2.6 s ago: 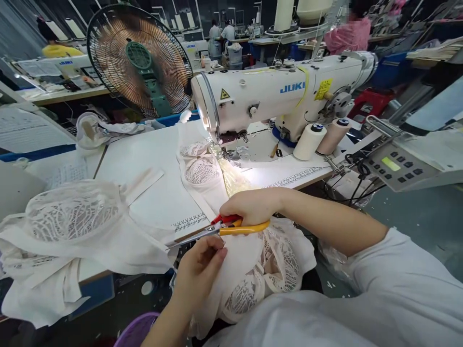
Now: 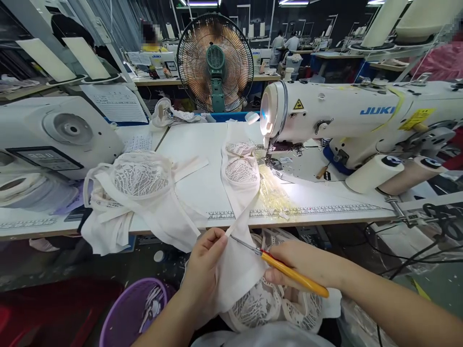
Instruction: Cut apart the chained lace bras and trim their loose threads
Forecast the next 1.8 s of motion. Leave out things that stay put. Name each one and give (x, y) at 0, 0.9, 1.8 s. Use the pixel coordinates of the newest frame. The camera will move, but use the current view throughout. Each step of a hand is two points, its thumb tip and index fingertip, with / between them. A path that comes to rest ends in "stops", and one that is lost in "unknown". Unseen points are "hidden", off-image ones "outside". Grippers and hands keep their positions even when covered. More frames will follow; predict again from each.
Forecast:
scissors with yellow and red handles: (271, 260) hidden (285, 276)
pale pink lace bra: (245, 287) (247, 288) (264, 311)
left hand: (231, 235)/(226, 243) (234, 237)/(228, 245) (262, 281)/(261, 270)

